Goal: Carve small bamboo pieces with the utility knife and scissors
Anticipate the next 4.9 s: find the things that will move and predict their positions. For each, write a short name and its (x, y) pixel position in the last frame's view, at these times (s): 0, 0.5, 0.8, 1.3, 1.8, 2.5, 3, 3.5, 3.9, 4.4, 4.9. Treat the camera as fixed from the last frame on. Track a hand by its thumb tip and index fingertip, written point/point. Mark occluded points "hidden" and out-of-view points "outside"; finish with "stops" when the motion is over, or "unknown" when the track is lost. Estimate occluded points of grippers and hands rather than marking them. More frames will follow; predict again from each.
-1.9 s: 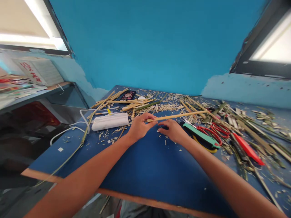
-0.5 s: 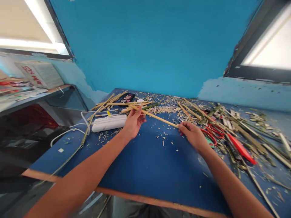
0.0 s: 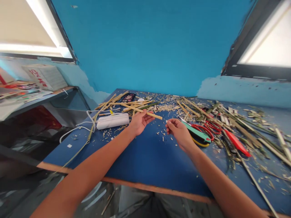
left hand: (148, 111)/(148, 111) (152, 114)/(151, 111) (155, 118)/(153, 115) (157, 119)/(153, 117) (160, 125)/(158, 122) (156, 118)/(154, 116) (154, 117)/(154, 115) (156, 118)/(154, 117) (156, 118)/(155, 118) (154, 115)/(153, 115) (155, 116)/(155, 117)
right hand: (168, 121)/(167, 123) (166, 126)/(164, 126) (165, 127)/(164, 127) (168, 127)/(166, 125) (168, 128)/(167, 126) (168, 127)/(169, 126) (169, 127)/(168, 127) (167, 128)/(168, 128) (167, 127)/(168, 127) (167, 128)/(166, 125) (168, 127)/(169, 127)

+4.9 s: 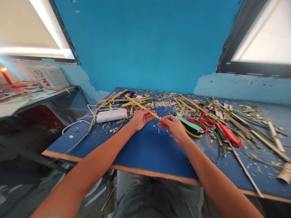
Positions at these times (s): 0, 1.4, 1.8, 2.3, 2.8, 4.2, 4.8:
long tan bamboo strip: (141, 107) (142, 107) (139, 107) (139, 107) (140, 107) (144, 107) (149, 102)
left hand: (150, 110)/(150, 110) (152, 113)/(150, 112) (150, 112)/(148, 110) (150, 112)/(148, 111) (152, 114)/(150, 112) (157, 120)/(154, 118) (151, 111)/(151, 112)
right hand: (161, 118)/(163, 119) (158, 122)/(159, 122) (159, 120)/(160, 121) (159, 121)/(160, 121) (158, 121)/(160, 122) (156, 124)/(158, 123) (160, 118)/(161, 120)

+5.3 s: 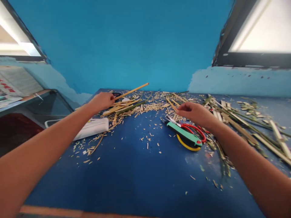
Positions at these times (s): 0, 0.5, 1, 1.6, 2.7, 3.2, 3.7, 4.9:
long tan bamboo strip: (130, 92) (126, 104) stops
short pale bamboo strip: hidden hidden hidden hidden hidden (180, 98) (182, 93) (147, 124)
mint green utility knife: (183, 133) (180, 132) (179, 132) (163, 134) (159, 136) stops
left hand: (117, 102)/(114, 102) (112, 107)/(110, 105) (131, 114)/(131, 113) (133, 111)/(132, 108) (135, 123)/(140, 120) (136, 124)/(140, 122) (137, 125)/(141, 123) (137, 121)/(133, 120)
right hand: (176, 114)/(178, 114) (175, 135)/(174, 126) (174, 133)/(171, 124) (161, 138)/(157, 128) (186, 107)/(185, 106) (184, 102)/(184, 103) (182, 99)/(182, 102) (165, 141)/(164, 135)

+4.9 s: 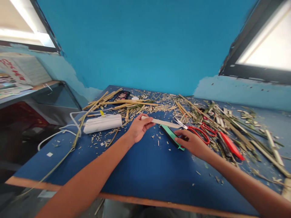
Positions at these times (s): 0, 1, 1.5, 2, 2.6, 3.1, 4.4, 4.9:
short pale bamboo strip: (161, 122) (172, 126) (157, 117) (153, 115) (156, 115) (161, 119) (159, 116) (165, 112)
scissors with red and yellow handles: (191, 131) (191, 131) (190, 132) (191, 129) (183, 134) (176, 132) (163, 133) (170, 130)
left hand: (153, 119)/(148, 117) (164, 132)/(166, 132) (157, 125)/(157, 124) (152, 116)/(153, 131) (156, 120)/(158, 126) (160, 125)/(159, 132) (153, 122)/(145, 124) (160, 118)/(152, 121)
right hand: (176, 139)/(174, 134) (176, 128)/(174, 128) (190, 137)/(191, 132) (192, 134)/(197, 130) (178, 144)/(184, 127) (172, 139)/(174, 126) (156, 139)/(159, 127) (164, 134)/(167, 125)

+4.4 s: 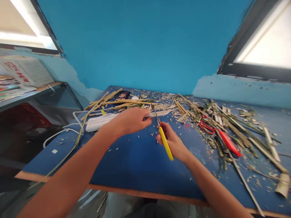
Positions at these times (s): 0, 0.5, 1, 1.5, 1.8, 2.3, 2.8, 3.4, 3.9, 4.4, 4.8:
short pale bamboo strip: (157, 114) (163, 110) (164, 110) (165, 111) (165, 110) (163, 113) (161, 114) (159, 120) stops
scissors with red and yellow handles: (161, 131) (169, 127) (171, 127) (171, 128) (171, 127) (169, 130) (166, 128) (166, 129) (165, 131) stops
left hand: (151, 120)/(143, 122) (158, 115)/(150, 119) (159, 113)/(148, 119) (160, 114)/(152, 120) (161, 114)/(152, 119) (158, 115)/(150, 120) (154, 120)/(152, 123) (156, 125)/(155, 128) stops
right hand: (155, 136)/(157, 125) (162, 131)/(165, 123) (164, 131)/(166, 122) (165, 132)/(165, 122) (164, 132)/(166, 126) (163, 134)/(164, 130) (161, 132)/(166, 122) (160, 136)/(167, 122) (162, 134)/(166, 123) (161, 136)/(165, 126) (161, 135)/(165, 126)

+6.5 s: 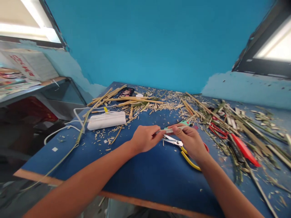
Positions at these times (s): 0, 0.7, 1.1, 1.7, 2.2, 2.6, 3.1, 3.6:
short pale bamboo strip: (169, 131) (169, 133) (168, 133) (168, 137) (169, 139) (172, 146) (181, 185) (169, 135)
left hand: (164, 132)/(158, 137) (164, 135)/(156, 139) (164, 136)/(157, 140) (166, 139)/(158, 143) (166, 141)/(159, 145) (168, 149)/(158, 152) (179, 197)/(165, 175) (166, 140)/(164, 138)
right hand: (172, 128)/(167, 129) (173, 130)/(169, 131) (174, 130)/(170, 132) (175, 131)/(171, 134) (176, 132)/(170, 136) (178, 137)/(173, 141) (182, 166)/(176, 178) (173, 129)/(171, 123)

